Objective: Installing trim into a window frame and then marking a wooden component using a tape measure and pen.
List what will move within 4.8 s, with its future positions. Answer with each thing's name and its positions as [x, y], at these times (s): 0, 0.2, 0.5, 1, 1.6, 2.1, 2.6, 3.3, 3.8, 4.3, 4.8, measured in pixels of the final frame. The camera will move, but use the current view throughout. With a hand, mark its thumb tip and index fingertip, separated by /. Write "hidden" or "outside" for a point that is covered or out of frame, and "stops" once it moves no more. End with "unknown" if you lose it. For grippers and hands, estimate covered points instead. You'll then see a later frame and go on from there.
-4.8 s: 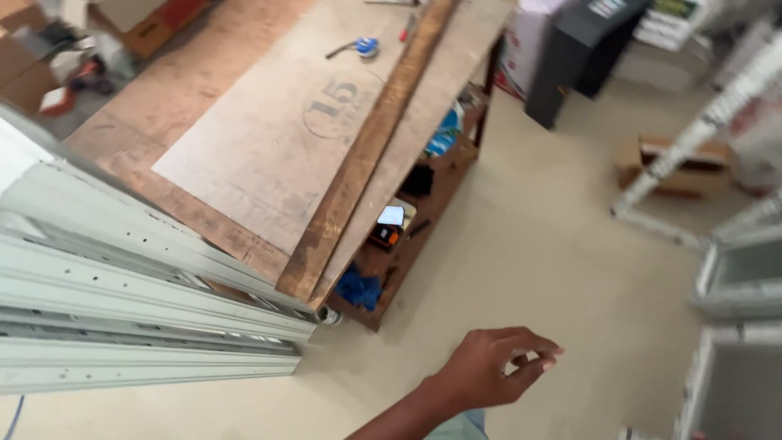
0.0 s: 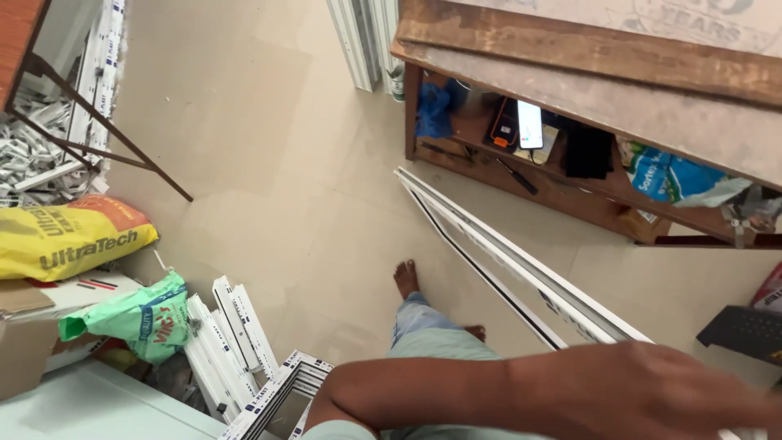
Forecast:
white PVC window frame: hidden [555, 303] [521, 281] [492, 254] [457, 247] [361, 162] outside outside outside outside outside
left hand: outside/[761, 430] [624, 399]/[690, 336] [565, 341]/[620, 276] [582, 349]/[627, 318] [412, 243]/[409, 219] [305, 149]/[291, 153] outside outside outside outside outside

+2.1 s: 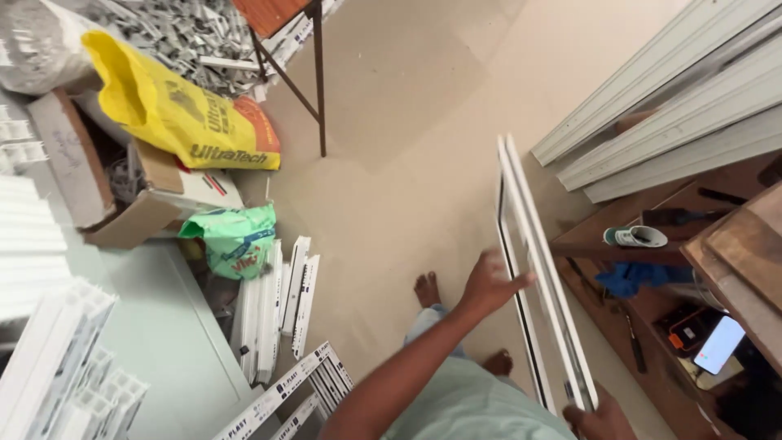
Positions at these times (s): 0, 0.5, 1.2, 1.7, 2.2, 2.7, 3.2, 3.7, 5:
white PVC window frame: [540, 281] [515, 41] outside outside outside outside outside outside outside
left hand: [534, 278]/[497, 248] [598, 5]/outside outside outside outside outside outside outside outside
right hand: [570, 409]/[574, 386] [519, 234]/[534, 215] outside outside outside outside outside outside outside

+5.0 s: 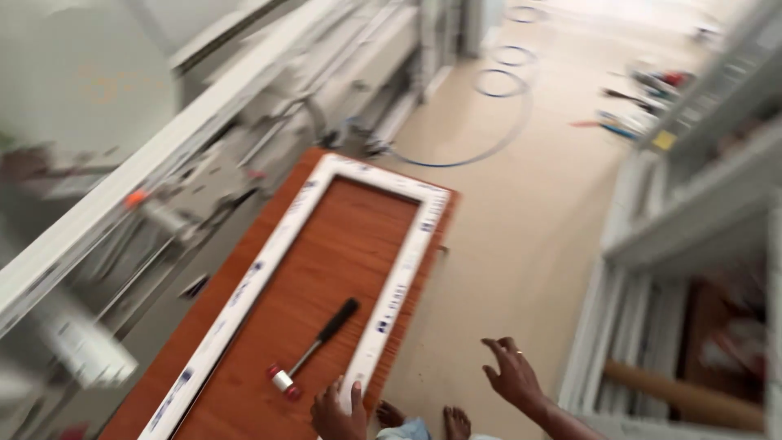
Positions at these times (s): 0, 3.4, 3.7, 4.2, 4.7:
wooden-handled scraper chisel: hidden outside outside [161, 324] [178, 289]
left hand: [360, 383]/[343, 377] outside outside/[304, 432] [174, 305]/[156, 304] [192, 280]/[165, 280]
right hand: [485, 369]/[485, 340] outside outside [331, 346]/[304, 326] [336, 321]/[315, 321]

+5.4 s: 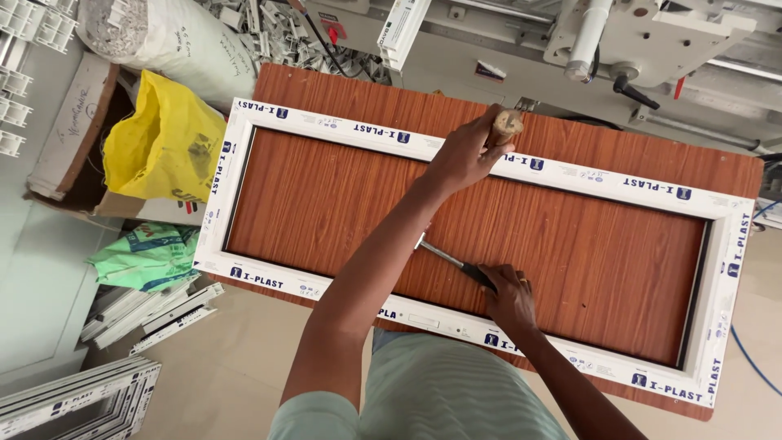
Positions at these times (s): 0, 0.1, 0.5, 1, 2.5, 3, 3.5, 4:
red-tipped mallet with black grip: [458, 264] [458, 264] [457, 270] [554, 248] [585, 175] [709, 146] [565, 158] [561, 142]
wooden-handled scraper chisel: [499, 134] [500, 135] [508, 139] [502, 142] [508, 143] [517, 138] [521, 130] [523, 105]
left hand: [514, 146]/[507, 111] [514, 146]/[507, 110] [520, 150]/[519, 118] [519, 151]/[513, 120] [516, 154]/[515, 120] [545, 137]/[524, 140] [547, 134]/[539, 134] [549, 126]/[537, 130]
right hand: [486, 291]/[482, 267] [486, 291]/[482, 267] [485, 294]/[482, 273] [570, 302]/[582, 279] [619, 231]/[625, 198] [665, 227]/[698, 187] [578, 184]/[587, 150] [580, 162]/[573, 144]

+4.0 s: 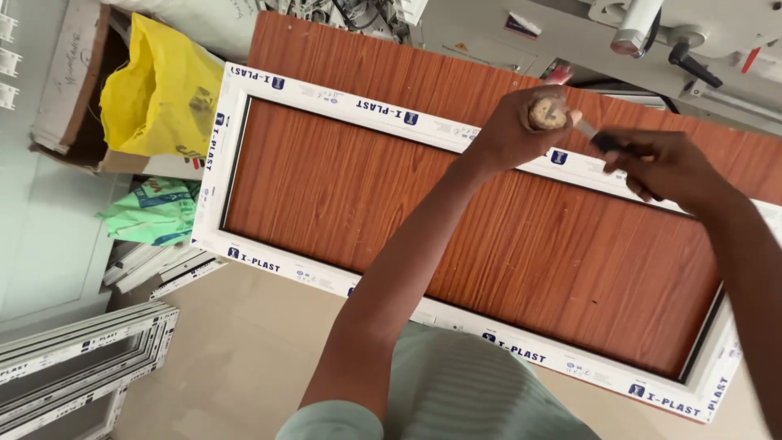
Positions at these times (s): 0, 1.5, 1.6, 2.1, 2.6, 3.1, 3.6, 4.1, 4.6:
red-tipped mallet with black grip: [591, 132] [517, 289] [517, 289] [517, 289] [517, 289] [517, 289] [510, 281] [590, 336] [729, 396]
wooden-handled scraper chisel: [541, 120] [429, 250] [424, 248] [387, 246] [387, 246] [387, 246] [414, 225] outside outside
long white trim strip: hidden [489, 174] [489, 174] [477, 181] [447, 204] [478, 108] [511, 120] stops
left hand: [577, 122]/[562, 124] [482, 276]/[477, 268] [467, 277]/[467, 272] [415, 323]/[401, 274] [406, 337]/[405, 291] [409, 281]/[421, 260] [433, 271]/[439, 269] outside outside
right hand: [609, 161]/[605, 136] [549, 274]/[554, 249] [532, 239]/[544, 205] [493, 193]/[504, 182] [495, 234]/[497, 215] [517, 118]/[507, 109] [519, 282]/[528, 257] [624, 368]/[627, 352] [733, 439]/[739, 437]

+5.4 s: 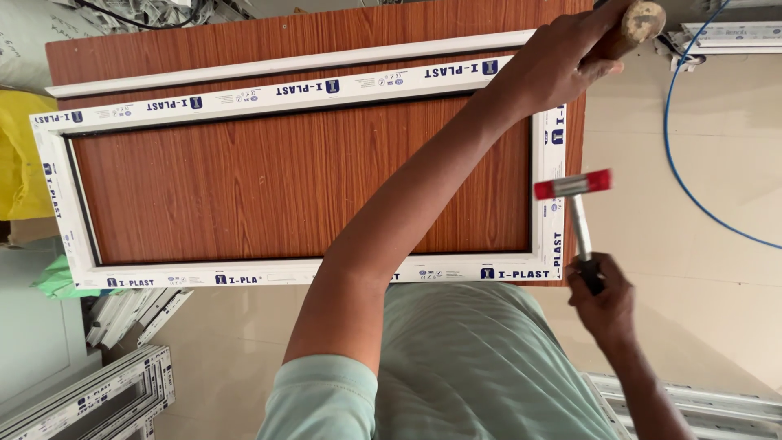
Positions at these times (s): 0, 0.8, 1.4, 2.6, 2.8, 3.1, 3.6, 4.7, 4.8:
red-tipped mallet with black grip: [582, 232] [758, 111] [600, 163] [593, 311] [576, 329] [553, 346] [541, 381] [614, 409] [594, 378]
wooden-handled scraper chisel: [613, 46] [600, 56] [514, 115] [315, 83] [391, 82] [461, 224] [549, 282] [561, 345] [559, 348]
short white trim strip: [538, 171] [538, 171] [538, 171] [330, 69] stops
left hand: [622, 65]/outside [612, 73]/outside [529, 126]/[536, 101] [369, 75]/[370, 37] [445, 93]/[432, 34] [537, 234]/[539, 175] [574, 245]/[561, 205] [578, 322]/[586, 277] [577, 324]/[586, 277]
right hand: [570, 271]/[577, 263] [727, 152]/[731, 151] [582, 188]/[600, 157] [547, 324]/[593, 312] [531, 337]/[575, 332] [513, 353]/[555, 351] [510, 382]/[550, 386] outside [554, 424]/[588, 415]

